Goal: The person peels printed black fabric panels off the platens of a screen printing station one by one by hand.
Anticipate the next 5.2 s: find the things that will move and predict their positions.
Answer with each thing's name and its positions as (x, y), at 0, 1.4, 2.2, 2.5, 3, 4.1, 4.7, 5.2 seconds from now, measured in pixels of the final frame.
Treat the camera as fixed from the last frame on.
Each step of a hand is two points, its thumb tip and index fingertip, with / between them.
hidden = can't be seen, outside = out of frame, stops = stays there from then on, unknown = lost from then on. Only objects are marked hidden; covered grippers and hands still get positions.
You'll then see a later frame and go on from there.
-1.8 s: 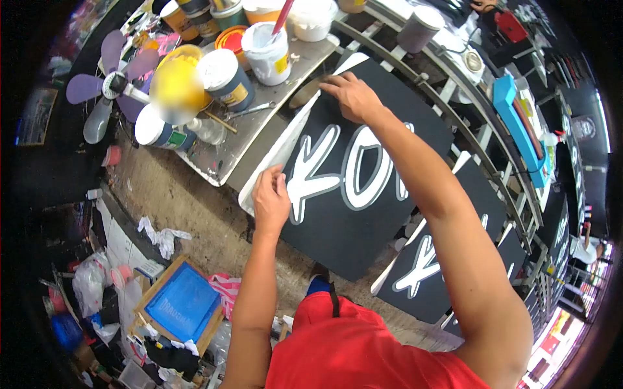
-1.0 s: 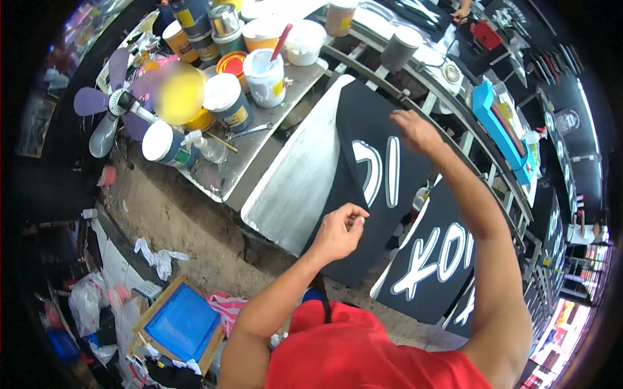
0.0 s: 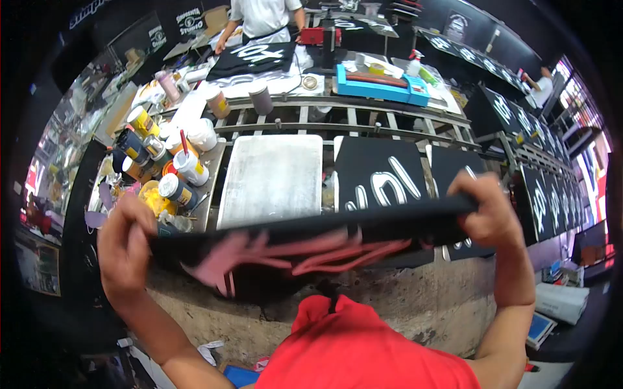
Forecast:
black KOI-printed fabric panel: (302, 253) (303, 333) (304, 217) (302, 218) (303, 237) (318, 278) (282, 274) (307, 272)
left hand: (140, 225)/(148, 223) (178, 352)/(175, 344) (246, 273)/(245, 276) (244, 261)/(243, 259) (238, 290)/(237, 287) (193, 285)/(194, 276) (197, 308)/(197, 291) (218, 353)/(222, 349)
right hand: (460, 213)/(458, 200) (457, 341)/(459, 336) (383, 275)/(383, 275) (371, 273)/(373, 269) (375, 304)/(376, 299) (423, 322)/(422, 314) (433, 306)/(433, 298) (390, 356)/(386, 352)

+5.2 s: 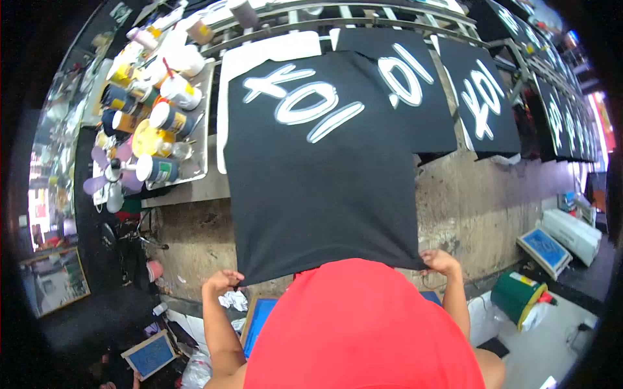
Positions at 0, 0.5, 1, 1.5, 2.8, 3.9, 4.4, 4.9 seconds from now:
black KOI-printed fabric panel: (321, 165) (316, 157) (316, 103) (321, 88) (273, 73) (395, 46) stops
black KOI-printed fabric panel: (404, 86) (404, 86) (404, 86) (404, 86) (404, 86) (391, 91) (417, 70) (410, 70)
left hand: (238, 282)/(242, 276) (239, 275)/(237, 272) (320, 150)/(318, 145) (237, 101)/(233, 96) (211, 81)/(210, 80) (369, 152)/(352, 154) (457, 131)/(448, 115) (395, 117)/(393, 112)
right hand: (424, 260)/(419, 256) (405, 229)/(410, 228) (381, 157)/(383, 159) (388, 83)/(388, 78) (353, 57)/(356, 55) (458, 147)/(451, 148) (470, 104)/(466, 98) (476, 56)/(472, 51)

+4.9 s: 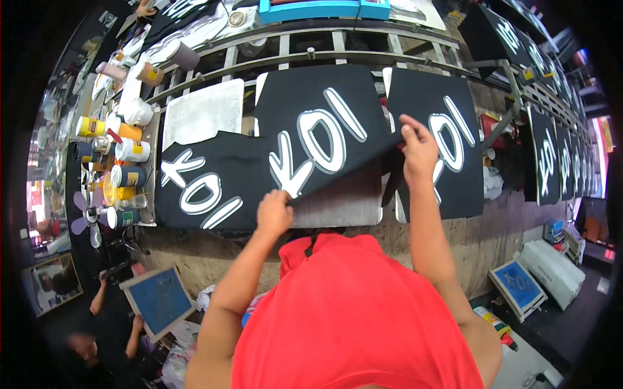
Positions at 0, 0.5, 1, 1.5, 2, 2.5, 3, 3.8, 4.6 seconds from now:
black KOI-printed fabric panel: (321, 138) (391, 82) (307, 206) (245, 239) (244, 266) (251, 327) (276, 301) (296, 197) (291, 180)
left hand: (289, 203)/(287, 198) (237, 37)/(246, 22) (192, 205)/(195, 191) (197, 222)/(202, 219) (238, 300)/(248, 296) outside (151, 315)/(147, 306) (197, 151)/(198, 153) (241, 233)/(237, 226)
right hand: (404, 125)/(402, 116) (524, 106)/(521, 89) (364, 325)/(357, 320) (270, 331)/(268, 326) (299, 308)/(310, 291) (303, 297)/(294, 280) (427, 306)/(422, 299) (395, 142)/(395, 140) (372, 227)/(374, 217)

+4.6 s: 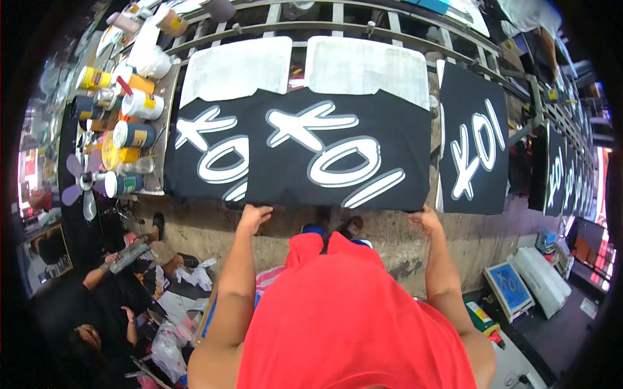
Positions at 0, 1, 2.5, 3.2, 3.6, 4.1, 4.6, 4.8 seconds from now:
black KOI-printed fabric panel: (339, 154) (348, 194) (361, 202) (342, 186) (342, 193) (345, 188) (351, 158) (351, 158)
left hand: (271, 207)/(265, 199) (270, 260)/(268, 246) (214, 251)/(211, 226) (253, 288)/(247, 252) (245, 289)/(243, 260) (260, 261)/(254, 252) (314, 240)/(312, 241) (337, 230)/(332, 231)
right hand: (411, 213)/(412, 203) (421, 252)/(420, 244) (480, 255)/(480, 245) (484, 241)/(482, 226) (483, 247)/(482, 234) (414, 261)/(415, 254) (447, 258)/(447, 256) (473, 246)/(474, 245)

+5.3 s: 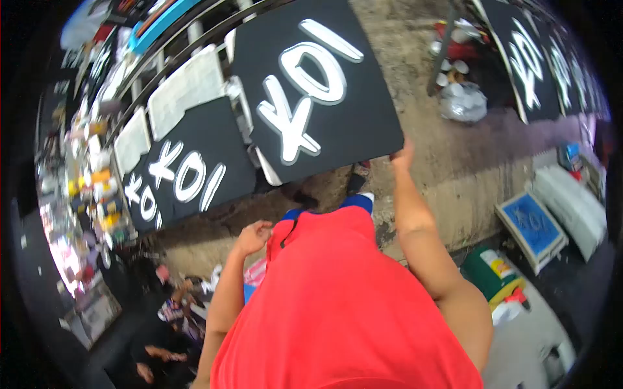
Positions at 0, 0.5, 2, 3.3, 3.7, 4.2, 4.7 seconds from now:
black KOI-printed fabric panel: (311, 89) (309, 90) (234, 38) (187, 143) (210, 145) (255, 151) (257, 157)
left hand: (270, 230)/(269, 223) (279, 225)/(278, 219) (284, 243)/(173, 141) unknown

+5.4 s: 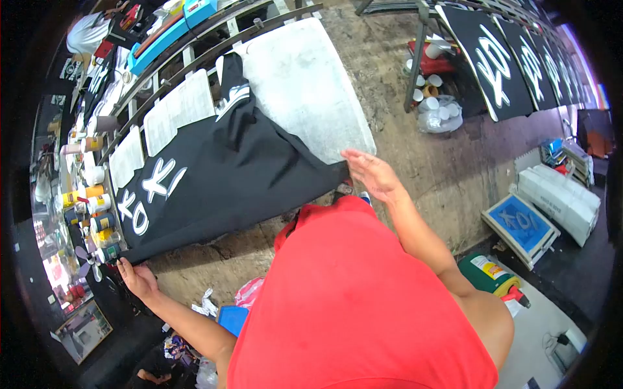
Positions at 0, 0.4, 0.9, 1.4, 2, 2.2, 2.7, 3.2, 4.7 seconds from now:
black KOI-printed fabric panel: (243, 175) (240, 174) (240, 174) (240, 175) (238, 171) (238, 171) (240, 167) (237, 171) (88, 300)
left hand: (122, 258)/(120, 250) (112, 255)/(110, 242) (107, 249)/(102, 237) (103, 249)/(99, 235) (95, 243)/(97, 228) (95, 241)/(96, 227) (95, 246)/(93, 231) (95, 252)/(92, 240) (87, 319)/(84, 302)
right hand: (358, 162)/(349, 149) (382, 145)/(365, 146) (396, 136)/(371, 131) (394, 143)/(378, 139) (414, 157)/(400, 154) (413, 162)/(401, 147) (406, 152)/(389, 147) (322, 161)/(320, 151) unknown

